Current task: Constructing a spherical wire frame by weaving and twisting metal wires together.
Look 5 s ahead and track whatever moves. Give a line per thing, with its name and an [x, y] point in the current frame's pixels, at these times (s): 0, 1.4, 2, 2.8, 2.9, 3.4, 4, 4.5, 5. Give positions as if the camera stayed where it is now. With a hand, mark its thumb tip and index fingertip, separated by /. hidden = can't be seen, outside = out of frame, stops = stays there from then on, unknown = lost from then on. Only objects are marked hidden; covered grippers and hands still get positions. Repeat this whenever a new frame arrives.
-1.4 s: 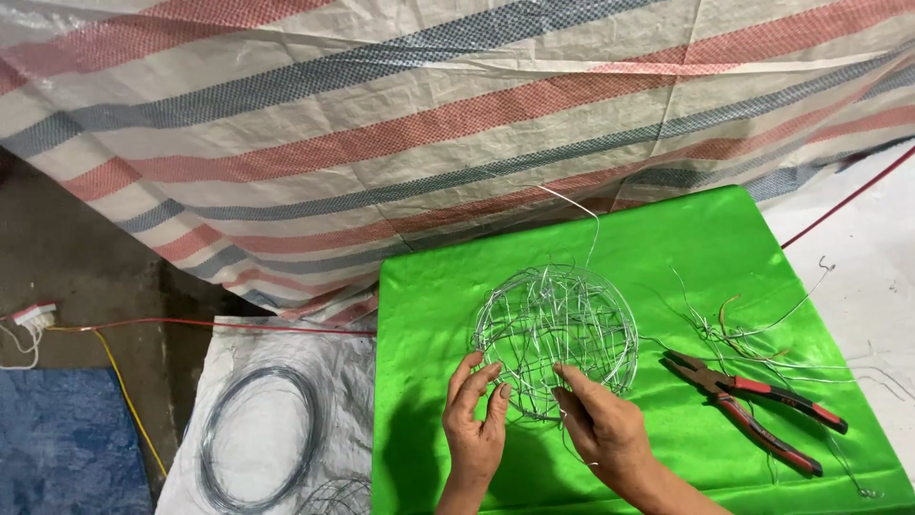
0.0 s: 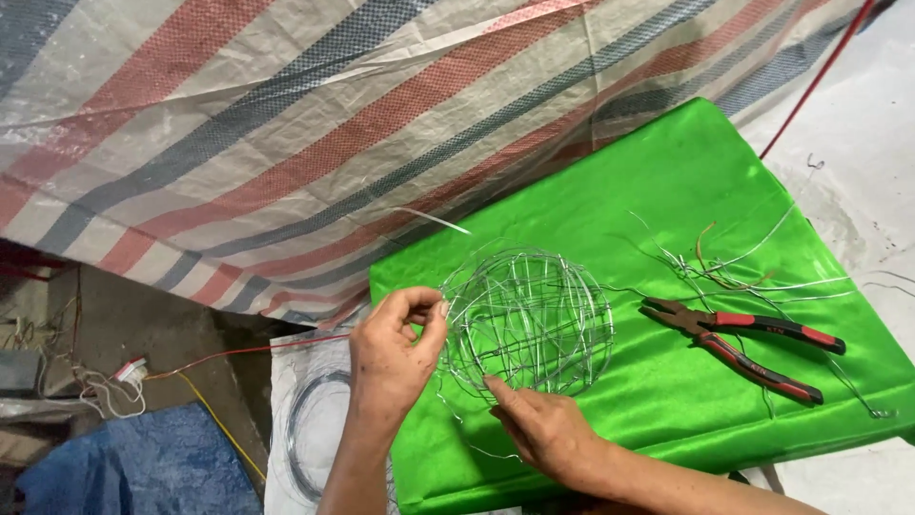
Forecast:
spherical silver wire frame: [526, 328] [516, 333] [507, 331] [500, 329] [502, 330] [504, 331] [502, 327] [455, 349] [437, 356]
left hand: [440, 310]/[441, 303] [436, 305]/[451, 289] [445, 295]/[458, 284] [441, 305]/[446, 301] [440, 299]/[449, 297] [460, 295]/[453, 285] [450, 280]/[451, 288] [434, 287]/[442, 282] [435, 281]/[443, 271]
right hand: [498, 413]/[490, 380] [497, 414]/[488, 377] [502, 410]/[491, 377] [503, 406]/[487, 372] [506, 404]/[490, 372] [502, 399]/[488, 375] [505, 406]/[489, 371] [503, 336]/[479, 332] [436, 306]/[413, 312]

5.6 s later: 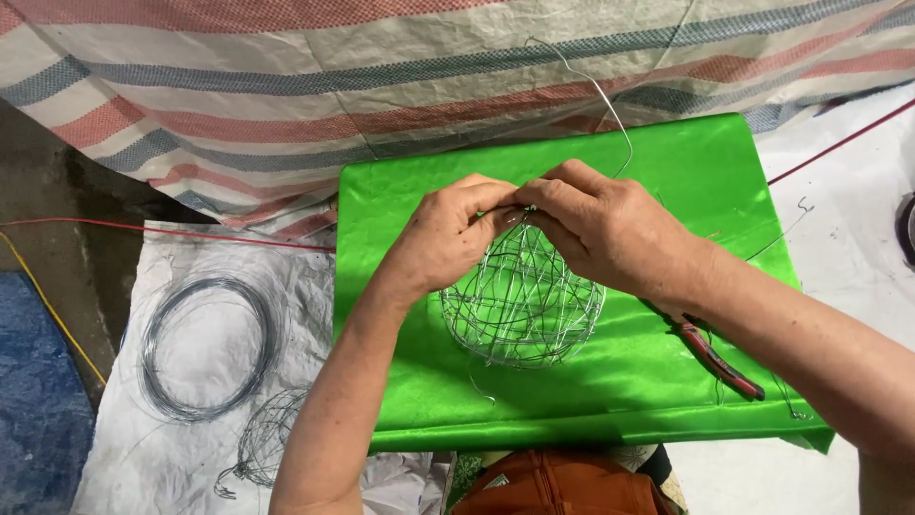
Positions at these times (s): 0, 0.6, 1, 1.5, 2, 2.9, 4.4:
spherical silver wire frame: [523, 289] [537, 299] [535, 304] [541, 304] [553, 297] [539, 294] [527, 310]
left hand: [517, 212]/[534, 199] [536, 263]/[541, 231] [534, 251]/[532, 226] [538, 257]/[533, 240] [548, 249]/[541, 229] [548, 242]/[541, 221] [528, 258]/[529, 228]
right hand: [527, 208]/[519, 199] [540, 241]/[547, 246] [529, 233]/[534, 228] [664, 274]/[671, 267] [578, 361]/[569, 338] [551, 343]/[544, 324] [516, 321]/[508, 310]

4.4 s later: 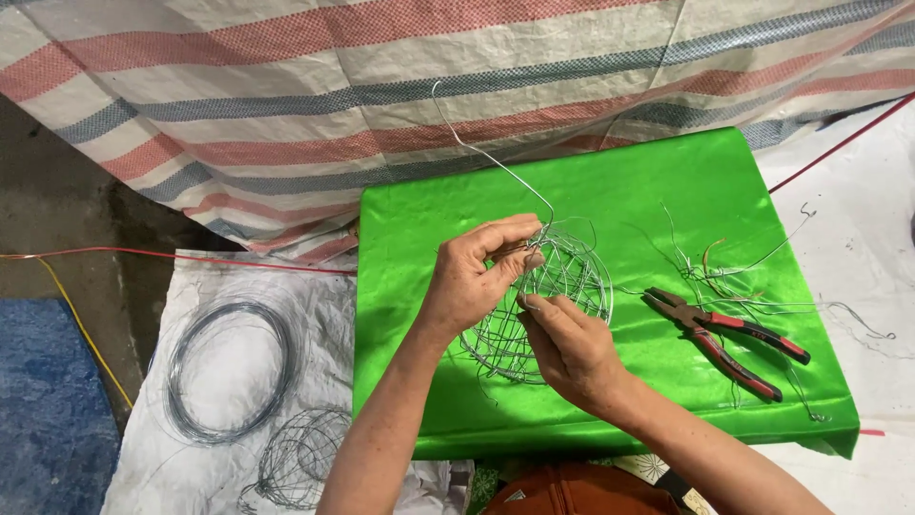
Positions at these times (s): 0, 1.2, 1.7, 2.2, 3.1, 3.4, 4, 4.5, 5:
spherical silver wire frame: [538, 305] [530, 289] [545, 288] [545, 287] [536, 294] [539, 297] [540, 310] [530, 295] [548, 312]
left hand: [537, 255]/[537, 229] [486, 233]/[490, 240] [528, 238]/[520, 239] [541, 239]/[535, 215] [526, 244]/[528, 240] [543, 251]/[530, 251] [547, 227]/[545, 225] [548, 225]/[543, 213] [551, 214]/[546, 224]
right hand: [529, 318]/[520, 307] [540, 327]/[532, 326] [535, 329]/[529, 328] [534, 330]/[529, 328] [533, 332]/[534, 329] [534, 333]/[534, 331] [548, 334]/[542, 318] stops

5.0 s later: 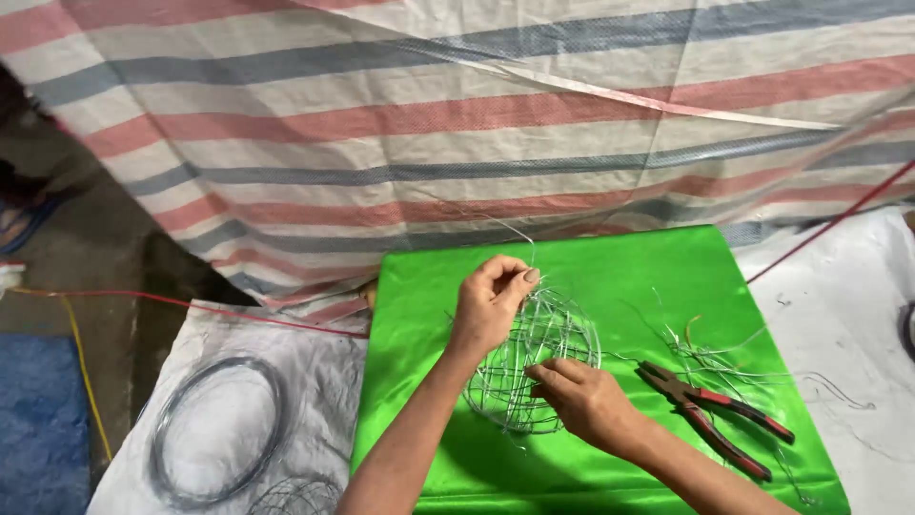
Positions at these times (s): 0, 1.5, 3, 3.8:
spherical silver wire frame: [532, 362] [544, 359] [574, 347] [582, 342]
left hand: [535, 276]/[531, 283] [542, 299]/[537, 299] [531, 328]/[526, 308] [521, 324]/[517, 308]
right hand: [533, 387]/[528, 371] [526, 267]/[515, 250] [499, 245]/[497, 246] [504, 231]/[532, 240]

